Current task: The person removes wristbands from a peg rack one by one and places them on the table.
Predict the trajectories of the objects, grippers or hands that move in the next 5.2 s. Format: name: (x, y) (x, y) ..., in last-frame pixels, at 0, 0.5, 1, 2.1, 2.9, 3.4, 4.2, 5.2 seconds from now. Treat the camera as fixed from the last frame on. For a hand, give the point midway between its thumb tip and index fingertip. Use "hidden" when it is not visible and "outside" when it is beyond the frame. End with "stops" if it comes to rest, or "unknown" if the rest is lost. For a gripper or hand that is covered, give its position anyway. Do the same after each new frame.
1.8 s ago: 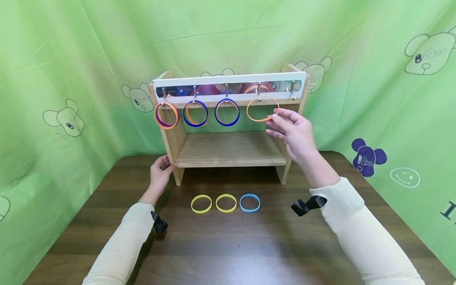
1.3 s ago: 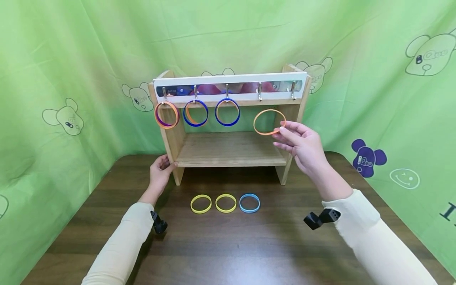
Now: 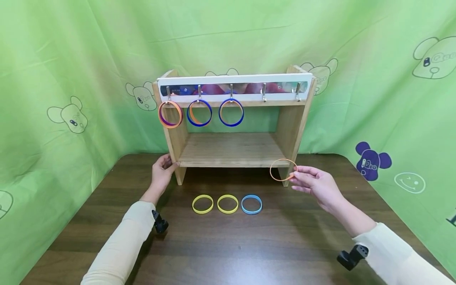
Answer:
orange wristband: (284, 169) (280, 185) (281, 193) (276, 205) stops
right hand: (305, 172) (303, 185) (302, 195) (296, 204) (298, 206) (298, 207) (297, 196) (271, 152)

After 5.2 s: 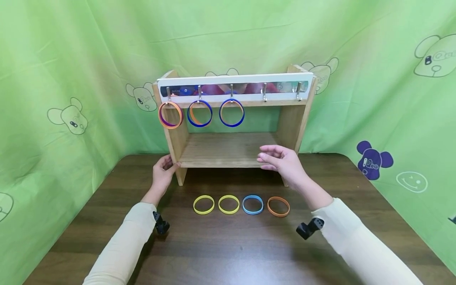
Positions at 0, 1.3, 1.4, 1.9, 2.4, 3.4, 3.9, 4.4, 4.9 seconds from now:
dark blue wristband: (232, 113) (232, 113) (232, 113) (232, 113) (232, 113) (236, 110) (248, 118) (259, 135) (273, 152)
right hand: (272, 152) (254, 122) (254, 122) (252, 120) (251, 119) (257, 116) (269, 125) (281, 139) (295, 156)

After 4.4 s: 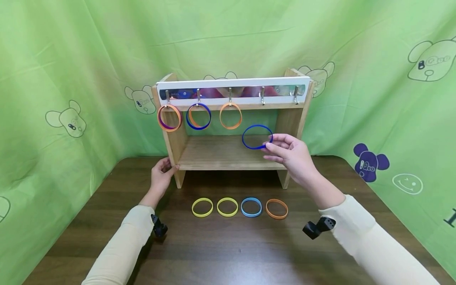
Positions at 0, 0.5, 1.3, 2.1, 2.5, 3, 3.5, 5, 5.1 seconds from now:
dark blue wristband: (257, 137) (271, 154) (294, 173) (300, 191) (303, 198) (303, 204) (300, 206) stops
right hand: (279, 142) (293, 158) (314, 177) (322, 194) (323, 201) (322, 206) stops

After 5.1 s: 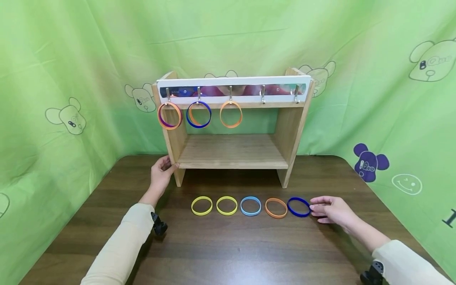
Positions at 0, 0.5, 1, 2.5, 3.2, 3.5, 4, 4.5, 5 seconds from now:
right hand: (322, 205) (318, 194) (309, 179) (269, 138) (254, 126) (251, 124) (249, 122) (251, 120) (256, 117)

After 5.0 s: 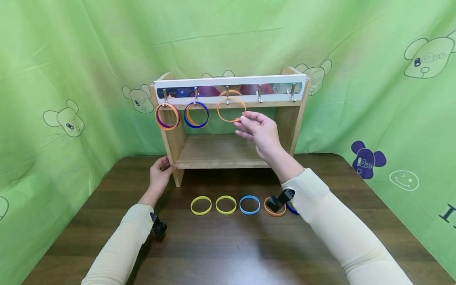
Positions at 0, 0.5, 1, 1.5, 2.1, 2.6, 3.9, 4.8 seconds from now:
orange wristband: (232, 106) (236, 116) (230, 143) (220, 179) (210, 208) (204, 221) (200, 228) (200, 228)
right hand: (253, 116) (257, 123) (251, 148) (242, 180) (233, 206) (226, 217) (221, 224) (220, 225)

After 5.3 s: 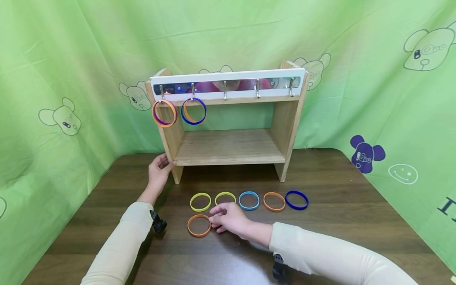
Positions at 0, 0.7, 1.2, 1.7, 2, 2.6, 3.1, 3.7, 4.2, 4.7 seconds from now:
dark blue wristband: (194, 111) (194, 111) (194, 111) (194, 111) (194, 111) (194, 111) (193, 112) (194, 110) (193, 108) (199, 122)
right hand: (221, 217) (218, 188) (217, 149) (216, 129) (215, 124) (213, 120) (213, 118) (213, 115) (214, 114) (221, 128)

